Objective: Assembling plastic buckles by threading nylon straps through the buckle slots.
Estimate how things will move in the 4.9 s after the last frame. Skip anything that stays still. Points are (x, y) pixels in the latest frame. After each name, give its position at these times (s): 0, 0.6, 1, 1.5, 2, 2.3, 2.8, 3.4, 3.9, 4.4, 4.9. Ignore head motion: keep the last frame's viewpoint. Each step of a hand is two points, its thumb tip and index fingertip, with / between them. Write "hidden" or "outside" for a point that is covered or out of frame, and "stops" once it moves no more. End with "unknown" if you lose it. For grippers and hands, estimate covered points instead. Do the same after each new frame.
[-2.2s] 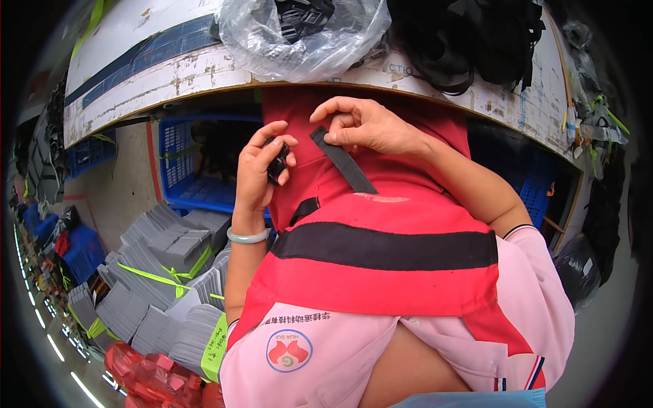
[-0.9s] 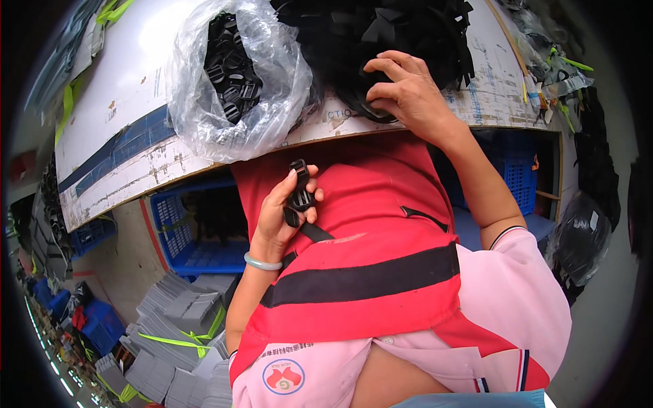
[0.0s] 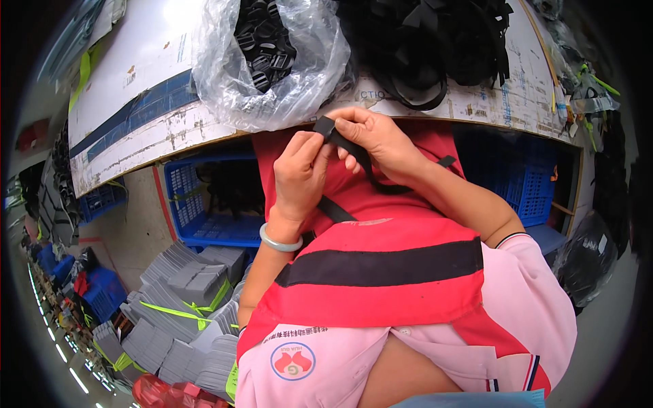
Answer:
black nylon strap: (359, 155) (336, 148) (335, 155) (336, 158) (326, 152) (327, 160) (329, 163) (284, 183) hidden hidden hidden
black plastic buckle: (322, 131) (320, 128) (324, 135) (321, 139) (313, 136) (315, 143) (318, 146) hidden hidden hidden hidden
black plastic buckle: hidden hidden hidden hidden hidden hidden hidden hidden (227, 204) (309, 144) (316, 160)
left hand: (330, 143)/(328, 136) (317, 136)/(322, 131) (321, 143)/(322, 132) (318, 147)/(321, 137) (308, 144)/(309, 134) (311, 147)/(311, 138) (312, 151)/(314, 143) (264, 199)/(269, 197) (213, 195)/(219, 178) (304, 143)/(315, 151) (302, 155)/(316, 175)
right hand: (342, 122)/(331, 126) (343, 149)/(341, 143) (337, 149)/(340, 131) (330, 141)/(331, 121) (328, 153)/(344, 165) (329, 166)/(349, 174) (327, 161)/(344, 171) (324, 143)/(328, 151) (400, 102)/(405, 94) (346, 171)/(344, 170) (334, 150)/(326, 155)

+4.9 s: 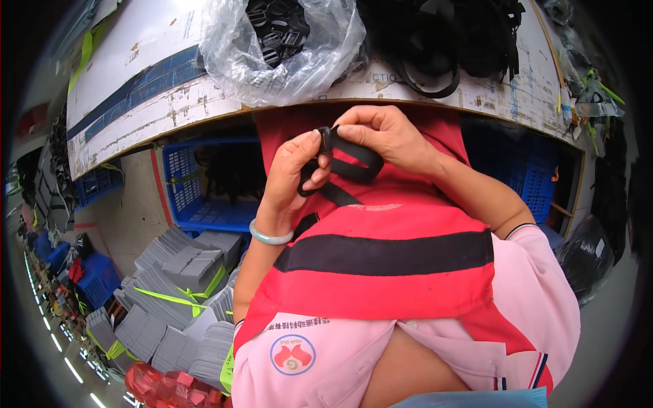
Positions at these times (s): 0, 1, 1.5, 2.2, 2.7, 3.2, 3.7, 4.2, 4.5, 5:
black nylon strap: (362, 161) (353, 157) (347, 138) (332, 136) (297, 162) hidden hidden hidden hidden hidden
black nylon strap: hidden hidden hidden hidden hidden hidden (376, 65) (354, 143) (352, 143) (336, 132)
black plastic buckle: hidden hidden hidden hidden hidden (243, 164) (299, 130) (320, 121) stops
left hand: (310, 133)/(324, 154) (317, 130)/(331, 144) (314, 130)/(329, 136) (322, 135)/(321, 125) (274, 185)/(277, 183) (245, 165)/(242, 149) (296, 130)/(306, 138) (326, 134)/(326, 121) (324, 131)/(322, 121) (315, 120)/(320, 113)
right hand: (345, 129)/(336, 134) (336, 138)/(339, 134) (339, 128)/(331, 122) (335, 120)/(329, 112) (348, 115)/(350, 118) (403, 86)/(405, 77) (382, 81)/(380, 73) (338, 121)/(338, 134) (339, 109)/(330, 116) (345, 131)/(336, 123)

